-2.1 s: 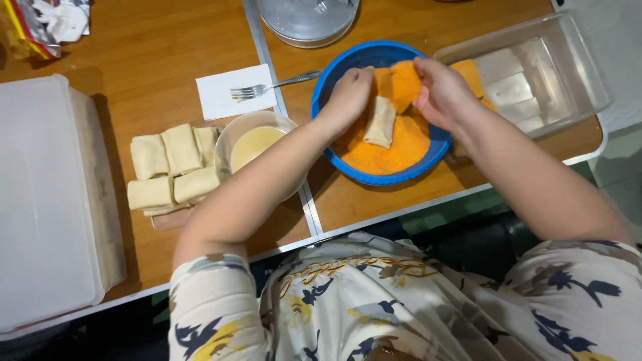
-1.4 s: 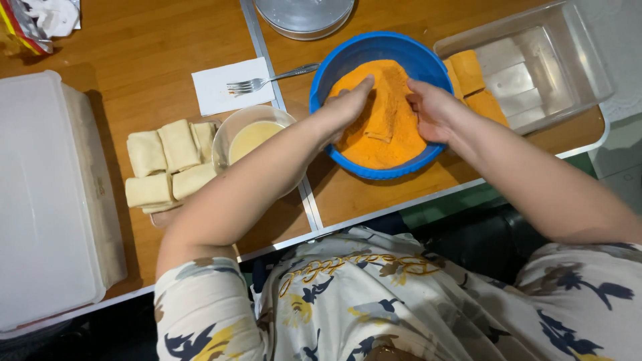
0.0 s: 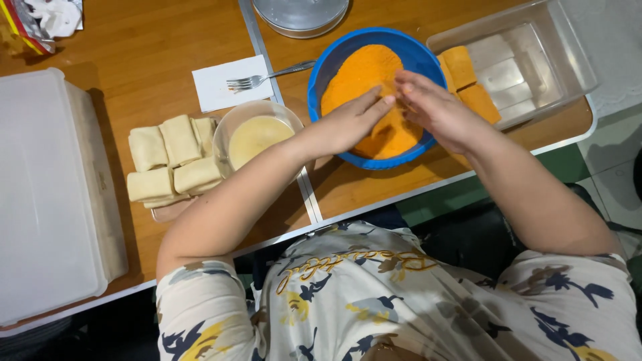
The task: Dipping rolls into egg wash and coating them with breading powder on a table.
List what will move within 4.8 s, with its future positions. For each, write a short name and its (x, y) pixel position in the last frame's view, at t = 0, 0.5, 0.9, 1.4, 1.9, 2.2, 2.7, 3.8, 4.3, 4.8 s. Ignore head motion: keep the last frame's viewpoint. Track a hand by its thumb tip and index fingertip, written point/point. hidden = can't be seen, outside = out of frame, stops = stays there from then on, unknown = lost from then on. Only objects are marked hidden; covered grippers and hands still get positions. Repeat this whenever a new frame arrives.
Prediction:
folded roll coated in breading: (377, 105) (379, 103) (380, 87) (375, 100) (375, 100) (375, 100) hidden hidden hidden hidden
left hand: (389, 100)/(384, 89) (367, 71)/(368, 88) (367, 57)/(382, 67) (374, 59)/(377, 70) (367, 119)/(358, 109) (352, 148)/(352, 139) (356, 144)/(360, 145) (356, 145)/(363, 143) (365, 91)/(367, 86) (372, 51)/(353, 61)
right hand: (410, 85)/(397, 77) (403, 77)/(383, 89) (402, 64)/(380, 68) (407, 64)/(391, 68) (403, 119)/(406, 113) (404, 145)/(402, 146) (394, 147)/(382, 149) (393, 148)/(379, 142) (408, 104)/(400, 97) (401, 61)/(388, 74)

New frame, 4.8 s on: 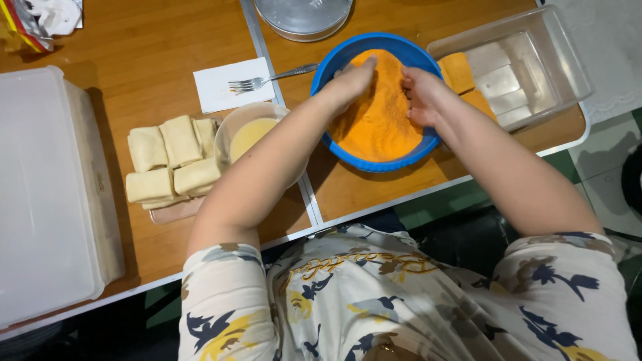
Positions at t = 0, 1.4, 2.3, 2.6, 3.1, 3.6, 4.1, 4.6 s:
left hand: (372, 57)/(353, 66) (377, 96)/(365, 76) (356, 135)/(354, 107) (357, 136)/(355, 112) (351, 133)/(355, 113) stops
right hand: (401, 68)/(387, 80) (391, 105)/(394, 79) (364, 153)/(369, 110) (371, 142)/(382, 101) (379, 122)/(392, 87) (382, 77)/(380, 79) (390, 76)/(381, 85) (385, 87)/(380, 88)

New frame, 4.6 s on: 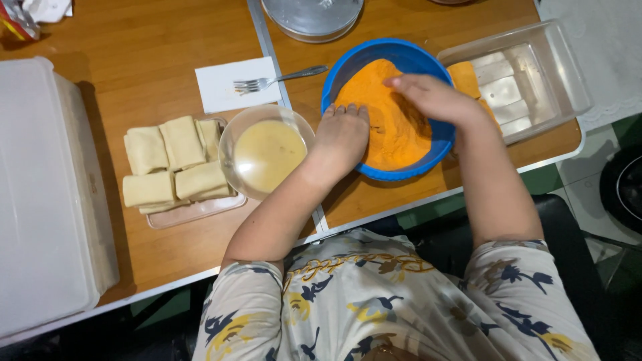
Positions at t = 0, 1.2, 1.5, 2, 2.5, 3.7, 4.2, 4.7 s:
folded roll coated in breading: hidden hidden hidden (394, 102) hidden (385, 85) (383, 97) (376, 98)
left hand: (357, 126)/(360, 107) (358, 128)/(359, 119) (358, 128)/(358, 118) (390, 86)/(370, 86) (382, 87)/(375, 82) (366, 108)/(367, 81) (368, 106)/(366, 78) (371, 57)/(363, 67)
right hand: (395, 82)/(389, 83) (398, 140)/(384, 131) (399, 133)/(388, 124) (406, 95)/(410, 77) (357, 125)/(372, 77) (389, 96)/(383, 78) (399, 112)/(395, 87) (381, 52)/(369, 64)

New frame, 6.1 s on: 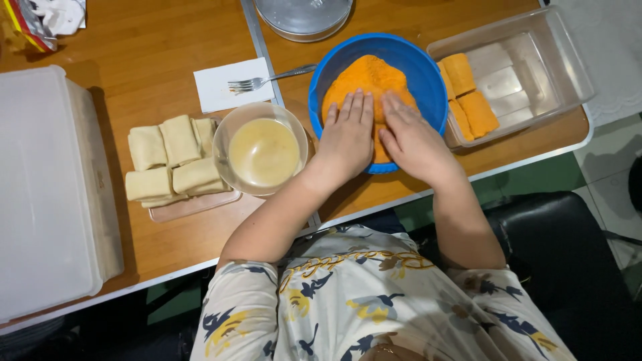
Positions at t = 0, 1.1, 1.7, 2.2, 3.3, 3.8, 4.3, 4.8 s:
folded roll coated in breading: (378, 110) (385, 113) (365, 115) hidden (391, 109) stops
left hand: (370, 132)/(367, 94) (378, 133)/(374, 97) (356, 131)/(348, 97) (348, 128)/(342, 95) (380, 130)/(387, 102) (378, 130)/(385, 103) (371, 128)/(385, 102) (370, 129)/(384, 102)
right hand: (382, 130)/(386, 97) (388, 131)/(395, 96) (368, 132)/(370, 94) (358, 132)/(356, 97) (410, 82)/(401, 78) (403, 86)/(390, 87) (417, 81)/(413, 72) (405, 136)/(390, 129)

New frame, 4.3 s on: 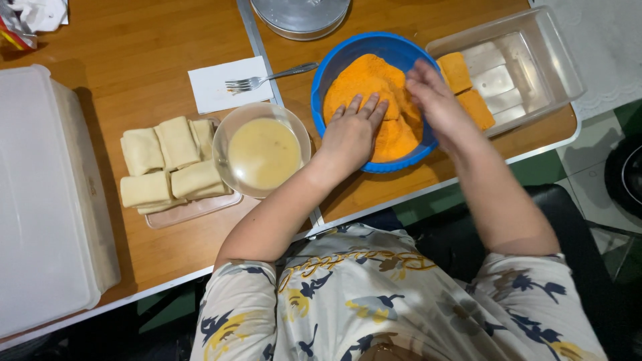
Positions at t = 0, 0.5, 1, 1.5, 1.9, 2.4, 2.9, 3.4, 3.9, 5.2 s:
folded roll coated in breading: (388, 109) (385, 107) (386, 110) (383, 108) (386, 106) (384, 105) (386, 108) (383, 109) (382, 113) (375, 116)
left hand: (370, 128)/(383, 101) (368, 129)/(382, 101) (372, 132)/(383, 101) (369, 130)/(382, 100) (366, 131)/(374, 99) (366, 131)/(374, 103) (365, 133)/(373, 104) (376, 131)/(373, 96) (376, 131)/(374, 96) (344, 118)/(347, 89)
right hand: (414, 80)/(411, 70) (403, 136)/(388, 129) (392, 146)/(382, 143) (397, 134)/(388, 124) (384, 81)/(373, 69) (379, 71)/(367, 82) (392, 92)/(377, 95) (388, 130)/(387, 91) (383, 136)/(389, 95) (383, 132)/(370, 113)

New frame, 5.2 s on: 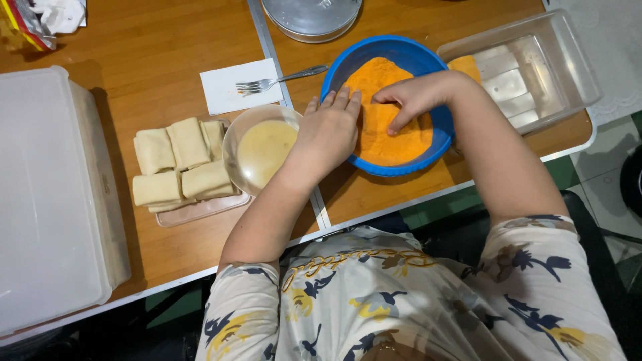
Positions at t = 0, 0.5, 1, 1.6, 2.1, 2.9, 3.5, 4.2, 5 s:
folded roll coated in breading: (382, 118) (397, 107) (396, 104) (398, 95) (385, 86) (378, 96) (373, 98) (374, 98) (384, 95)
left hand: (351, 120)/(354, 92) (353, 121)/(355, 94) (357, 124)/(355, 95) (373, 123)/(371, 78) (379, 105)/(368, 84) (360, 102)/(362, 97) (353, 114)/(357, 106) (352, 116)/(358, 104) (368, 117)/(372, 88)
right hand: (390, 135)/(378, 116) (395, 124)/(384, 98) (391, 120)/(387, 97) (388, 108)/(390, 87) (387, 83)/(385, 75) (393, 112)/(381, 99) (399, 114)/(379, 97) (405, 119)/(379, 100) (409, 112)/(392, 98)

